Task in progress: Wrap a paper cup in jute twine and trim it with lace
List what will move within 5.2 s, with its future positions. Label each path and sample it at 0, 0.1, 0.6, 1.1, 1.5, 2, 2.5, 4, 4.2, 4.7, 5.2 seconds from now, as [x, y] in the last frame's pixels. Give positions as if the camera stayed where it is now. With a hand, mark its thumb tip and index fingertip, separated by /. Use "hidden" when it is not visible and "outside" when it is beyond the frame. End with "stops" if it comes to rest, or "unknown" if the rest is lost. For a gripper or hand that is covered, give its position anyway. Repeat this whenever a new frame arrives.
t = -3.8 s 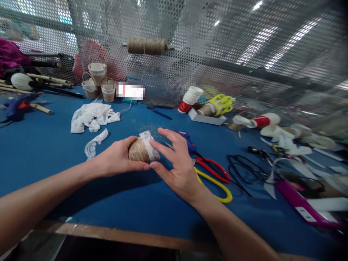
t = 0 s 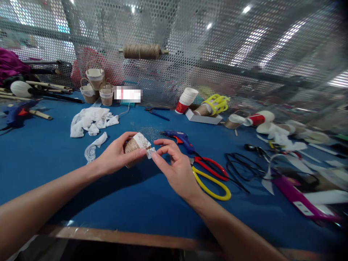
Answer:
blue hot glue gun with red trigger: [181, 138] [181, 138] [181, 138] [180, 137] [188, 123] [184, 150] [184, 150] [187, 152] [190, 151] [186, 152] [184, 150]
left hand: [146, 150]/[140, 137] [145, 148]/[141, 139] [150, 154]/[143, 145] [145, 155]/[136, 143] [144, 157]/[137, 146] [141, 158]/[138, 144] [142, 157]/[138, 144] [141, 154]/[136, 141] [141, 155]/[137, 141] [142, 153]/[137, 140] [143, 160]/[140, 142]
right hand: [154, 154]/[157, 159] [154, 154]/[157, 160] [152, 155]/[158, 159] [179, 140]/[185, 141] [181, 137]/[185, 134] [170, 158]/[176, 169] [170, 162]/[192, 178] [172, 162]/[189, 177] [173, 159]/[188, 175] [172, 163]/[185, 176] [170, 159]/[174, 170]

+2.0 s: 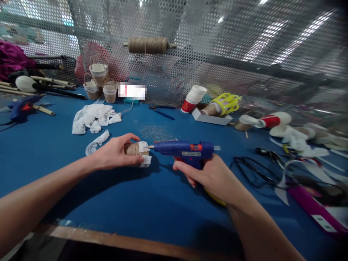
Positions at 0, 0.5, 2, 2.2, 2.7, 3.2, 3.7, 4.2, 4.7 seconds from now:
right hand: [174, 161]/[180, 172] [173, 164]/[198, 183] [176, 164]/[194, 182] [177, 162]/[193, 180] [176, 166]/[189, 180] [174, 162]/[178, 173] [173, 162]/[178, 174] [174, 162]/[177, 174] [174, 162]/[179, 176]

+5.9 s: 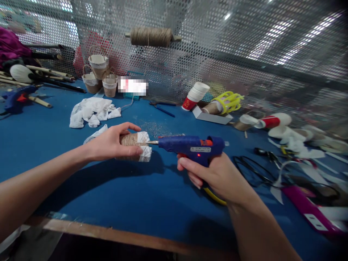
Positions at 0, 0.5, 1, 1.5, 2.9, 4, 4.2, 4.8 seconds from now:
twine-wrapped paper cup with white lace: [136, 146] [134, 144] [136, 146] [137, 148] [144, 152] [140, 159] [139, 161] [141, 156]
blue hot glue gun with red trigger: [197, 149] [203, 135] [189, 134] [190, 138] stops
left hand: [143, 151]/[141, 133] [143, 147]/[140, 133] [144, 148]/[141, 133] [147, 147]/[143, 136] [148, 155]/[148, 157] [144, 143]/[139, 148] [145, 144]/[139, 146] [151, 166]/[153, 149]
right hand: [177, 158]/[179, 168] [188, 142]/[191, 149] [185, 134]/[192, 142] [150, 158]/[145, 152] [154, 158]/[154, 161] [155, 162]/[155, 167] [154, 164]/[154, 168] [161, 156]/[157, 147]

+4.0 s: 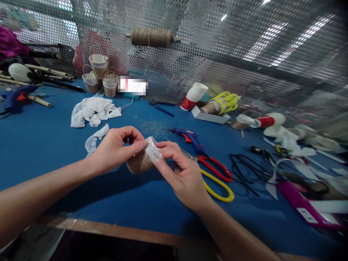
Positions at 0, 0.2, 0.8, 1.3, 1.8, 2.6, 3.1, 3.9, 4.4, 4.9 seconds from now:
twine-wrapped paper cup with white lace: [143, 157] [142, 159] [144, 154] [145, 149] [146, 150] [146, 151] [146, 149] [149, 158] [149, 159] [148, 162]
left hand: [147, 142]/[142, 147] [148, 143]/[141, 144] [155, 164]/[155, 148] [154, 163]/[143, 130] [154, 161]/[145, 131] [157, 161]/[139, 131] [156, 161]/[140, 129] [160, 173]/[151, 140] [162, 171]/[151, 140] [161, 176]/[151, 142]
right hand: [158, 160]/[158, 165] [157, 162]/[157, 166] [164, 154]/[160, 145] [155, 161]/[147, 145] [163, 153]/[161, 154] [165, 152]/[161, 158] [164, 151]/[165, 156] [160, 148]/[163, 143] [149, 158]/[161, 167] [157, 155]/[161, 167]

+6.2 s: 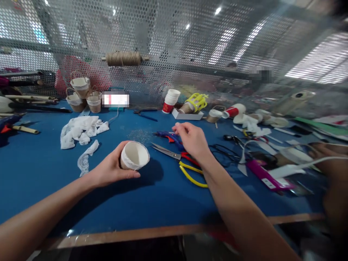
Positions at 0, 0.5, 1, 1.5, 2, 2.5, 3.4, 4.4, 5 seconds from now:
twine-wrapped paper cup with white lace: [134, 157] [132, 152] [128, 152] [129, 153] [129, 154] [128, 153] [127, 151] [123, 146] [122, 145]
blue hot glue gun with red trigger: [173, 138] [173, 129] [170, 146] [166, 151] [166, 150] [165, 150] [167, 151] [168, 151] [172, 147]
left hand: [140, 172]/[136, 146] [138, 168]/[133, 144] [134, 163]/[130, 147] [135, 166]/[131, 147] [135, 166]/[131, 147] [135, 165]/[131, 146] [133, 162]/[129, 145] [130, 157]/[124, 140] [129, 156]/[123, 138]
right hand: [174, 125]/[172, 133] [170, 135]/[171, 132] [159, 150]/[159, 155] [157, 157]/[158, 161] [158, 157]/[154, 161] [157, 155]/[153, 158] [157, 155]/[156, 157] [158, 156]/[159, 159] [158, 154]/[159, 160]

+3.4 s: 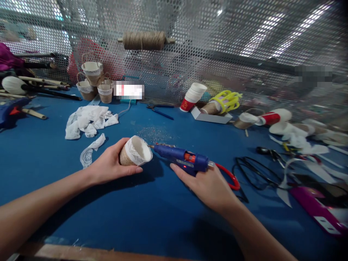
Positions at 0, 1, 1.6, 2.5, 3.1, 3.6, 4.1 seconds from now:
twine-wrapped paper cup with white lace: [135, 152] [131, 146] [130, 144] [137, 158] [136, 155] [136, 153] [136, 152]
blue hot glue gun with red trigger: [184, 159] [186, 160] [193, 156] [183, 154] [193, 151] [184, 151] [189, 155]
left hand: [142, 168]/[138, 145] [138, 160]/[133, 138] [137, 159]/[133, 136] [140, 186]/[145, 150] [140, 175]/[141, 145] [142, 176]/[142, 141] [141, 171]/[140, 143]
right hand: [173, 163]/[171, 165] [173, 165]/[173, 168] [175, 163]/[175, 171] [175, 158]/[174, 170] [175, 159]/[182, 171] [173, 156]/[173, 169] [171, 162]/[182, 175]

